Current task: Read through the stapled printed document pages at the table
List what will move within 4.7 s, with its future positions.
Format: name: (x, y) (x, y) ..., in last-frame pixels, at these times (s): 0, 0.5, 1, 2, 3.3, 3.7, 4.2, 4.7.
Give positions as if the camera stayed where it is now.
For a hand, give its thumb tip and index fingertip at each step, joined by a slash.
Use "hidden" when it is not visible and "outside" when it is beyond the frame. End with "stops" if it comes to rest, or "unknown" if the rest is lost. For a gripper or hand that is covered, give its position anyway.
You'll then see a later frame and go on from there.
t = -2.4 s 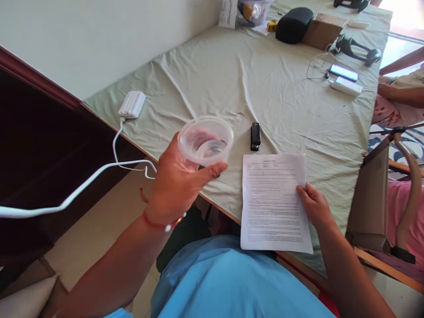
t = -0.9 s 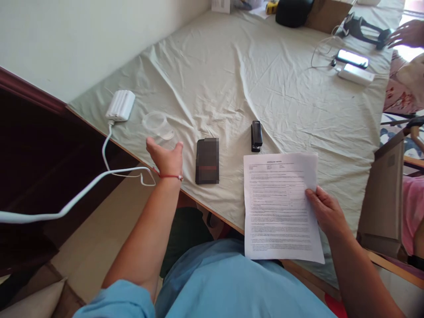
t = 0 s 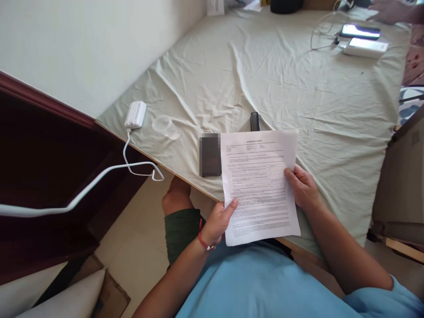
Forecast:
stack of printed document pages: (260, 186) (268, 200) (269, 197) (281, 186) (276, 189) (272, 195) (274, 196) (275, 191)
left hand: (242, 199)/(248, 198) (248, 210)/(250, 209) (248, 211)/(249, 211) (241, 208)/(242, 213) (241, 206)/(244, 212) (242, 208)/(247, 213) (242, 212)/(244, 214) (249, 213)/(230, 192)
right hand: (284, 168)/(277, 167) (286, 168)/(287, 172) (289, 165)/(293, 169) (317, 156)/(322, 162) (301, 161)/(300, 161) (294, 165)/(298, 163) (298, 164)/(299, 168) (296, 165)/(297, 160)

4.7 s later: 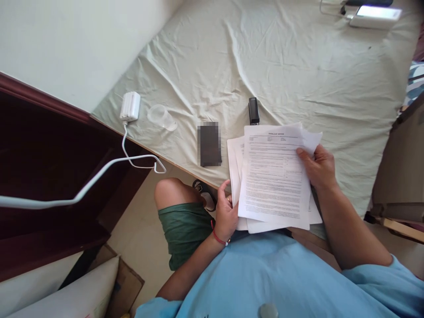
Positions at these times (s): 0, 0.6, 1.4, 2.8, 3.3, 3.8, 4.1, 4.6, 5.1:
stack of printed document pages: (275, 178) (275, 174) (278, 169) (272, 171) (272, 173) (282, 169) (282, 169) (282, 169) (278, 175)
left hand: (250, 199)/(230, 181) (248, 201)/(245, 199) (237, 191)/(228, 180) (240, 194)/(239, 187) (241, 196)/(237, 183) (243, 198)/(240, 195) (242, 198)/(239, 196) (242, 198)/(239, 195) (242, 197)/(238, 190)
right hand: (296, 150)/(297, 145) (301, 146)/(302, 143) (311, 146)/(315, 143) (299, 148)/(300, 148) (300, 148)/(303, 148) (319, 142)/(318, 143) (320, 142)/(317, 141) (318, 141)/(318, 142) (312, 143)/(311, 141)

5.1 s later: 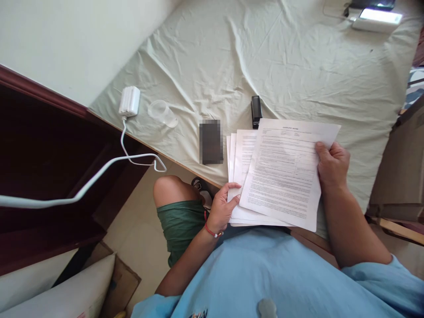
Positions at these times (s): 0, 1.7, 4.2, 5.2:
stack of printed document pages: (280, 174) (276, 178) (279, 179) (295, 184)
left hand: (244, 195)/(239, 188) (246, 194)/(230, 176) stops

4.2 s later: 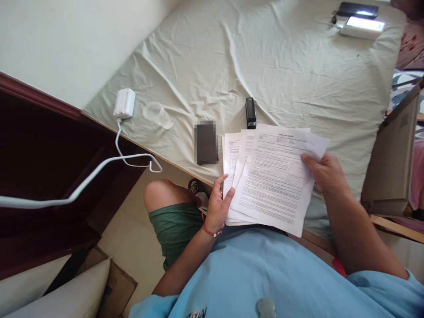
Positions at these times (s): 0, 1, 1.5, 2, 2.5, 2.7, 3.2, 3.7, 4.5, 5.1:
stack of printed document pages: (272, 178) (288, 183) (272, 180) (262, 180) (271, 175) (271, 163) (283, 134) (272, 132) (271, 158) (264, 164)
left hand: (235, 188)/(227, 175) (233, 189)/(225, 175) (233, 188)/(232, 179) (237, 192)/(235, 184) (240, 193)/(242, 183) (242, 180)/(242, 169) (245, 144)/(240, 125) (246, 141)/(249, 131) (246, 163)/(249, 162) (242, 165)/(245, 152)

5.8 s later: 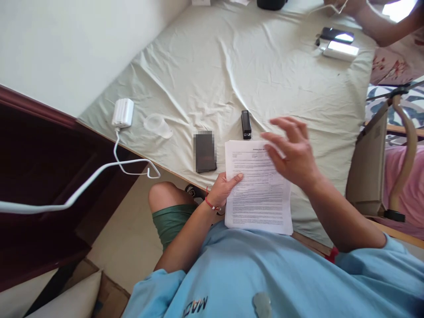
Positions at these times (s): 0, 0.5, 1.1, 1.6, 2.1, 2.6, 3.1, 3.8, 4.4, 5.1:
right hand: (266, 148)/(257, 138) (234, 158)/(228, 157) (246, 148)/(242, 149) (244, 146)/(234, 141) (245, 145)/(235, 142) (246, 148)/(241, 150) (246, 150)/(242, 151) (250, 145)/(247, 150) (253, 144)/(247, 150) (247, 147)/(243, 150)

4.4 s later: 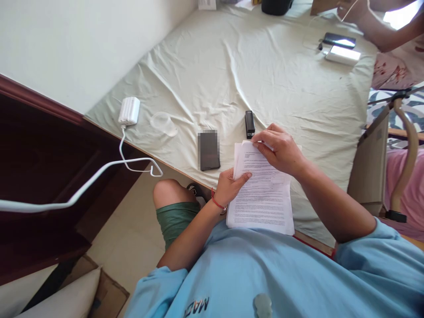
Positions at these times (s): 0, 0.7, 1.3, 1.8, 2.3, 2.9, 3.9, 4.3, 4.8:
stack of printed document pages: (262, 187) (263, 188) (265, 188) (265, 188) (266, 189) (265, 189) (270, 180) (270, 170) (271, 168)
left hand: (253, 173)/(251, 171) (248, 167)/(251, 171) (242, 167)/(249, 176) (244, 166)/(249, 174) (247, 165)/(250, 174) (246, 165)/(246, 177) (250, 164)/(245, 170) (253, 165)/(249, 173) (253, 168)/(251, 175)
right hand: (257, 142)/(252, 147) (252, 144)/(248, 148) (251, 142)/(243, 144) (245, 148)/(239, 141) (247, 144)/(240, 141) (242, 151)/(233, 145) (261, 139)/(258, 142) (261, 131)/(258, 134) (260, 135)/(247, 133)

